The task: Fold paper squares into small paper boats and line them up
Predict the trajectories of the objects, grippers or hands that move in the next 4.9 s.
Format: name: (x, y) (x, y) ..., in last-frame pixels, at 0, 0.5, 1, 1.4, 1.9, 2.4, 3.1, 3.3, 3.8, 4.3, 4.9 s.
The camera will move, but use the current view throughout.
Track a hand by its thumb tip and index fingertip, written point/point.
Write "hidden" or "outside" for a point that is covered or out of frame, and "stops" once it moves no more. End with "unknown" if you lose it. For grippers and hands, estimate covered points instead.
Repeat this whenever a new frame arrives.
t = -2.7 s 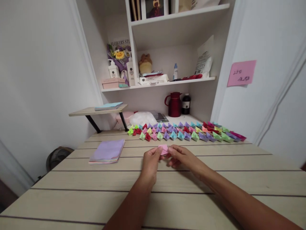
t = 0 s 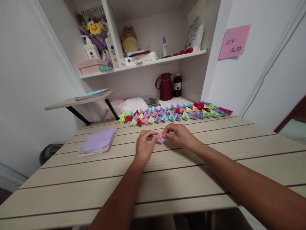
left hand: (159, 137)/(160, 135) (160, 138)/(162, 139) (160, 138)/(161, 138) (157, 138)/(158, 138) (159, 139)/(162, 139) (159, 139)/(161, 139) (159, 142)/(161, 142) (158, 141)/(160, 140) (160, 141)/(161, 143) (157, 142)/(159, 143) (157, 144)/(158, 144)
right hand: (164, 135)/(164, 137) (161, 137)/(161, 137) (164, 136)/(165, 138) (165, 135)/(165, 136) (161, 143)/(161, 136) (162, 141)/(161, 139) (166, 141)/(164, 141) (166, 140)/(165, 141) (165, 141)/(164, 142) (168, 142)/(166, 142) (167, 144)/(164, 143)

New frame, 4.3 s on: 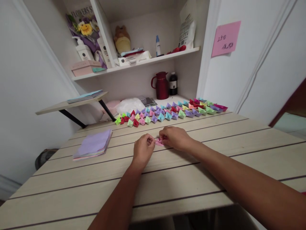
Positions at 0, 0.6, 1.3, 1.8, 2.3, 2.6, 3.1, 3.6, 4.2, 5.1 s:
pink paper boat: (159, 142) (158, 143) (158, 144) (158, 142) (157, 142) (158, 142) (156, 139) (157, 137) (157, 134) (154, 135)
right hand: (164, 141)/(162, 142) (163, 144)/(160, 143) (161, 143)/(159, 143) (161, 142)/(159, 142) (162, 142)/(160, 142) (161, 142)/(160, 143) (156, 142)/(160, 142) (158, 140)/(161, 141) (157, 136)/(159, 129) (155, 139)/(152, 127)

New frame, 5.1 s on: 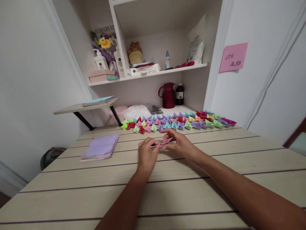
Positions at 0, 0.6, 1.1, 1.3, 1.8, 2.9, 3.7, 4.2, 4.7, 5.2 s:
pink paper boat: (162, 144) (162, 142) (161, 142) (161, 140) (158, 140) (160, 146) (163, 145) (165, 145) (164, 150) (164, 149)
left hand: (159, 146)/(161, 148) (162, 143)/(161, 147) (158, 139)/(162, 145) (153, 139)/(153, 140) (156, 138)/(162, 142) (166, 149)/(164, 147) (164, 145)/(164, 148) (162, 142)/(165, 150) (162, 152)/(159, 146) (159, 155)/(159, 149)
right hand: (163, 148)/(160, 135) (163, 143)/(166, 143) (163, 141)/(166, 144) (167, 137)/(166, 140) (164, 140)/(162, 143) (162, 144)/(164, 145) (166, 145)/(167, 145) (169, 144)/(168, 145) (170, 150)/(164, 145) (171, 151)/(168, 145)

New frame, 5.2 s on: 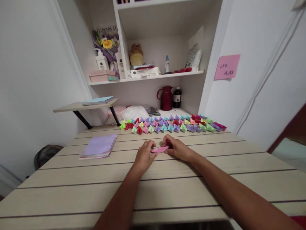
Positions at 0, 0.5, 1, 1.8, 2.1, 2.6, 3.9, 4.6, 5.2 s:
left hand: (156, 155)/(156, 150) (155, 156)/(156, 155) (158, 153)/(159, 155) (157, 155)/(162, 155) (157, 155)/(162, 155) (160, 155)/(162, 152) (159, 155)/(161, 154) (158, 156)/(160, 149) (164, 161)/(164, 157)
right hand: (167, 153)/(165, 147) (167, 152)/(167, 150) (166, 150)/(166, 151) (165, 151)/(164, 149) (166, 153)/(165, 153) (163, 150)/(163, 152) (173, 143)/(169, 140) (172, 151)/(167, 143) (170, 143)/(168, 143)

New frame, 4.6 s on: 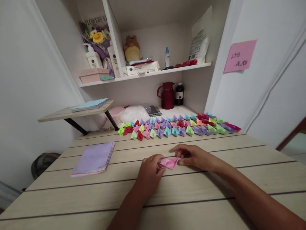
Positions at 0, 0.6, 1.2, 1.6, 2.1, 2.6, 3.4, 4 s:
pink paper boat: (169, 163) (171, 163) (135, 131) (123, 133) (127, 135) (127, 136) stops
left hand: (162, 169)/(165, 160) (170, 176)/(170, 171) (134, 139)/(136, 140) (124, 139)/(125, 139) (126, 141)/(127, 141) (126, 141)/(127, 141) (128, 143)/(127, 136) (127, 147)/(130, 147)
right hand: (180, 163)/(172, 153) (176, 151)/(173, 151) (173, 152)/(172, 155) (173, 153)/(172, 156) stops

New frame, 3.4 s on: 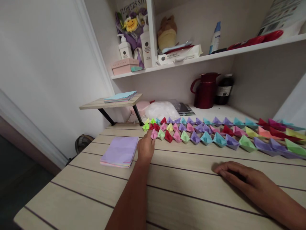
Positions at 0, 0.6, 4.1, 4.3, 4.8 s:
purple paper square: (120, 151) (120, 151) (123, 149) (122, 148) (163, 198)
left hand: (154, 140)/(153, 133) (152, 145)/(155, 145) (128, 159)/(128, 159) (122, 150)/(124, 151) (151, 212)/(157, 213)
right hand: (221, 175)/(216, 174) (220, 173)/(216, 174) (220, 174)/(216, 169) (217, 172)/(212, 171) (215, 167)/(211, 169)

